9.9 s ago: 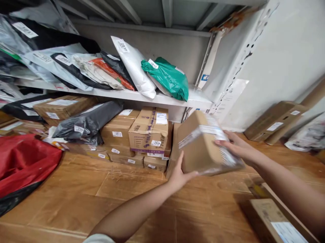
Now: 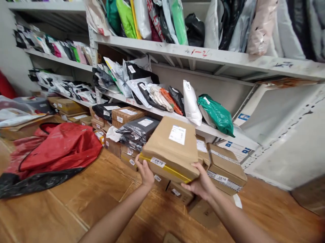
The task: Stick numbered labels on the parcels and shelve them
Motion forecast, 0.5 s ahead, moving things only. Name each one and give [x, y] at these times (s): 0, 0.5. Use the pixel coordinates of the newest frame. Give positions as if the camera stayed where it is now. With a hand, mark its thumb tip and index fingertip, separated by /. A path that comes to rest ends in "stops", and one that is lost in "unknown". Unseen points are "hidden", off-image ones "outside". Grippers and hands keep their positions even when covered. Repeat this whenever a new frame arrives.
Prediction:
cardboard box with yellow tape: [171, 148] [162, 141]
left hand: [144, 161]/[140, 155] [140, 141]/[137, 141]
right hand: [192, 162]/[186, 163] [182, 145]/[174, 155]

